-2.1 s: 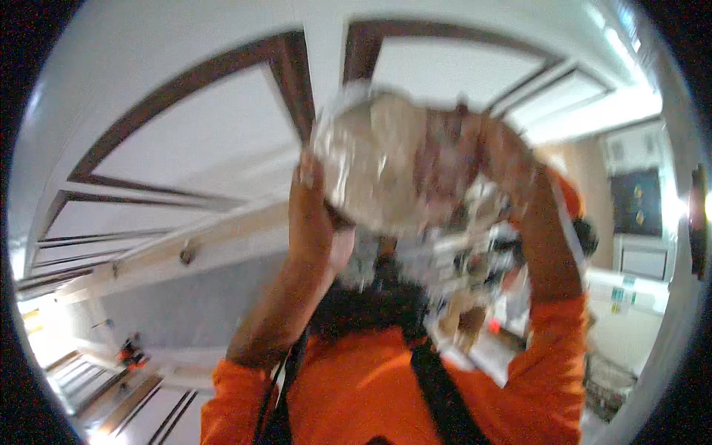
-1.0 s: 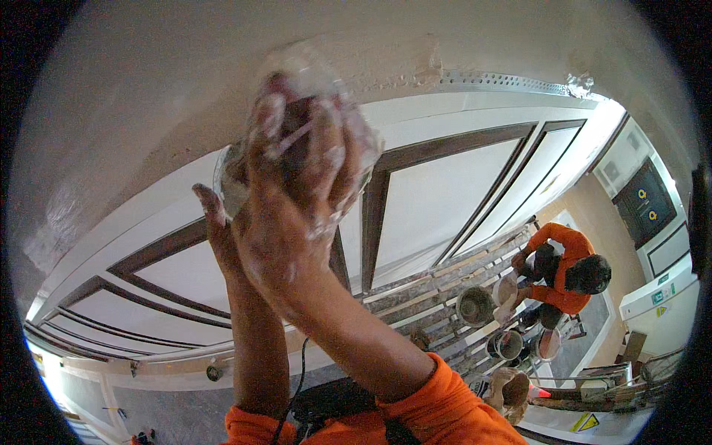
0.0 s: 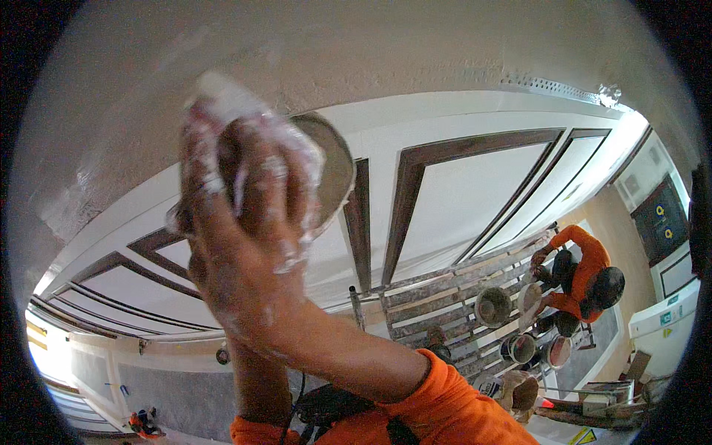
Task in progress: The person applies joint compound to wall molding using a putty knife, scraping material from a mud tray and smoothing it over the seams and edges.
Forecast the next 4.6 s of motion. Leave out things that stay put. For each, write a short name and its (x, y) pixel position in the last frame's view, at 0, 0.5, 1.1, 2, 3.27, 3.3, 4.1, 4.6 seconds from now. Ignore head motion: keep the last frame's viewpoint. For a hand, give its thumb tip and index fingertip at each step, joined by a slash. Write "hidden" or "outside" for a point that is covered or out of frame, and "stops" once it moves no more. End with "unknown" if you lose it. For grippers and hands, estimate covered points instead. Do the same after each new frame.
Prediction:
round bowl of joint compound: (325, 169) (372, 199) (442, 163) (454, 146) (504, 166) (504, 169) (513, 147) (517, 157)
flat putty knife blade: (247, 122) (446, 155) (494, 118) (532, 83) (512, 105) (514, 115) (589, 124) (593, 134)
left hand: (173, 223)/(220, 178) (304, 196)/(352, 163) (383, 151)/(420, 140) (418, 132)/(449, 120) (435, 146)/(458, 140) (435, 152)/(458, 145) (473, 131)/(482, 130) (478, 143)/(491, 141)
right hand: (199, 218)/(209, 124) (448, 203)/(468, 146) (460, 153)/(491, 116) (491, 106)/(514, 80) (487, 145)/(518, 108) (487, 158)/(516, 118) (544, 133)/(569, 114) (578, 146)/(585, 130)

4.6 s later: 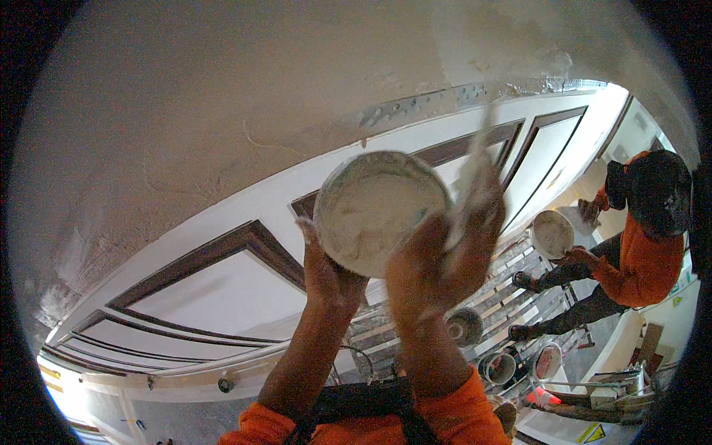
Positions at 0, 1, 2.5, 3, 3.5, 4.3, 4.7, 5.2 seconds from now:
round bowl of joint compound: (380, 214) (255, 248) (352, 321) (416, 314) (424, 290) (351, 334) (292, 340) (305, 347)
flat putty knife blade: (473, 176) (204, 267) (485, 294) (518, 286) (520, 256) (534, 285) (497, 306) (375, 320)
left hand: (297, 219)/(344, 197) (169, 278)/(204, 243) (281, 298)/(320, 287) (357, 280)/(389, 279) (362, 251)/(396, 249) (292, 281)/(341, 282) (247, 310)/(286, 301) (276, 323)/(309, 321)
right hand: (411, 224)/(461, 167) (192, 293)/(197, 275) (496, 304)/(496, 269) (538, 284)/(531, 267) (529, 287)/(515, 264) (535, 320)/(532, 309) (500, 325)/(507, 305) (378, 366)/(372, 347)

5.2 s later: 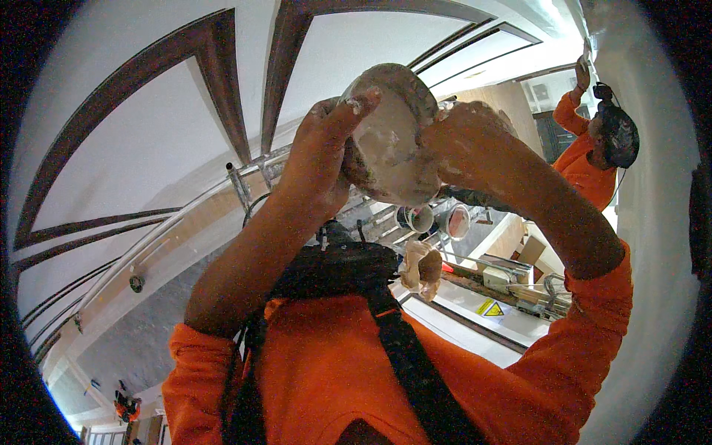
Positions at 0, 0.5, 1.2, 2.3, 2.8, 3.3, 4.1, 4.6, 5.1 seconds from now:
round bowl of joint compound: (393, 133) (378, 133) (472, 7) (478, 44) (457, 11) (495, 20) (453, 10) (458, 34) (498, 36)
flat putty knife blade: (447, 113) (412, 179) (584, 19) outside (588, 21) (604, 31) hidden (576, 49) outside
left hand: (373, 93)/(377, 105) (363, 119)/(348, 116) outside outside outside outside outside (422, 0)/(433, 1) outside
right hand: (445, 165)/(435, 144) (428, 149)/(404, 144) (558, 9)/(591, 20) outside (571, 34)/(591, 15) (609, 39)/(608, 27) unknown

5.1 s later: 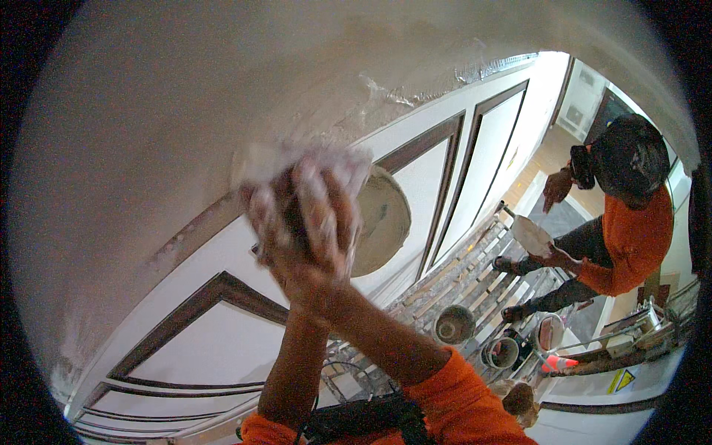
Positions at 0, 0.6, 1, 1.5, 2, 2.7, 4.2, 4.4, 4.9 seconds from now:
round bowl of joint compound: (376, 220) (390, 214) (405, 208) (418, 194) (350, 207) (435, 175) (441, 158) (448, 148) (442, 152)
flat putty knife blade: (303, 172) (320, 179) (356, 137) (368, 122) (424, 131) (423, 142) (507, 87) (495, 68) (502, 96)
left hand: (283, 227)/(310, 205) (297, 229)/(323, 209) (325, 218)/(348, 200) (341, 204)/(363, 188) (309, 226)/(330, 206) (362, 185)/(373, 171) (405, 156)/(413, 151) (413, 145)/(421, 139) (407, 148)/(415, 146)
right hand: (302, 210)/(297, 170) (311, 233)/(321, 192) (363, 180)/(371, 127) (353, 190)/(354, 136) (409, 167)/(424, 149) (413, 187)/(423, 155) (498, 108)/(501, 95) (477, 93)/(487, 79) (490, 117)/(496, 109)

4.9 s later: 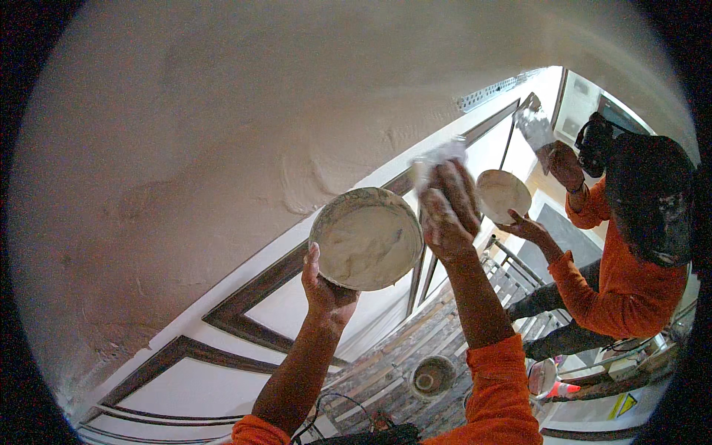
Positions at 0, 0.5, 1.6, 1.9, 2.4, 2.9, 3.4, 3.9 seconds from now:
round bowl of joint compound: (366, 239) (359, 239) (338, 279) (295, 317) (252, 344) (256, 336) (230, 340) (214, 355)
flat putty knife blade: (438, 165) (448, 161) (431, 150) (321, 209) (104, 373) (266, 224) (162, 290) (281, 308)
left hand: (313, 245)/(336, 231) (306, 244)/(330, 230) (279, 285)/(308, 265) (236, 322)/(266, 298) (180, 361)/(206, 334) (201, 350)/(227, 324) (190, 355)/(214, 330) (169, 368)/(193, 344)
right hand: (422, 198)/(425, 191) (435, 187)/(435, 176) (433, 185)/(437, 123) (346, 283)/(328, 185) (151, 409)/(101, 372) (281, 272)/(249, 263) (204, 349)/(152, 283) (266, 344)/(283, 314)

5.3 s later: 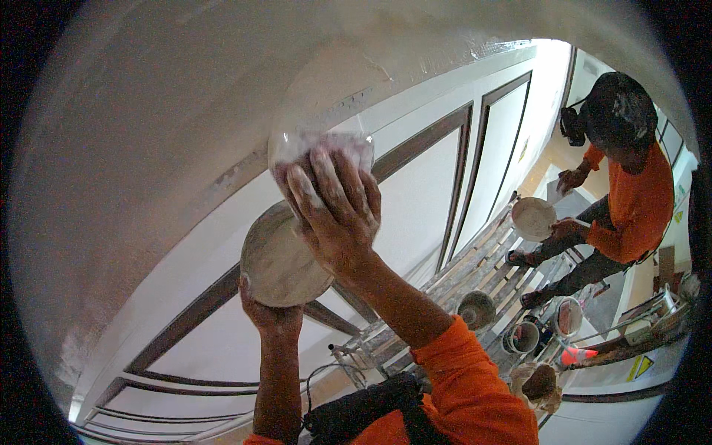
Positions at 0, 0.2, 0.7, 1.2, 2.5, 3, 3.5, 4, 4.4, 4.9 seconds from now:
round bowl of joint compound: (285, 256) (310, 245) (315, 240) (312, 243) (280, 275) (307, 245) (298, 250) (274, 289) (291, 267) (349, 229)
flat putty knife blade: (320, 154) (424, 103) (367, 93) (406, 74) (288, 175) (338, 94) (298, 139) (244, 198) (309, 147) (268, 214)
left hand: (243, 277)/(263, 252) (260, 269)/(282, 244) (263, 265)/(286, 239) (264, 272)/(280, 243) (233, 301)/(253, 274) (259, 272)/(277, 246) (261, 275)/(280, 249) (241, 297)/(258, 269) (246, 290)/(266, 265) (263, 268)/(284, 243)
right hand: (311, 188)/(308, 154) (418, 124)/(423, 82) (341, 143)/(337, 112) (413, 113)/(406, 56) (273, 215)/(255, 194) (346, 141)/(332, 101) (284, 198)/(270, 171) (243, 226)/(227, 201) (288, 184)/(284, 152) (273, 267)/(253, 236)

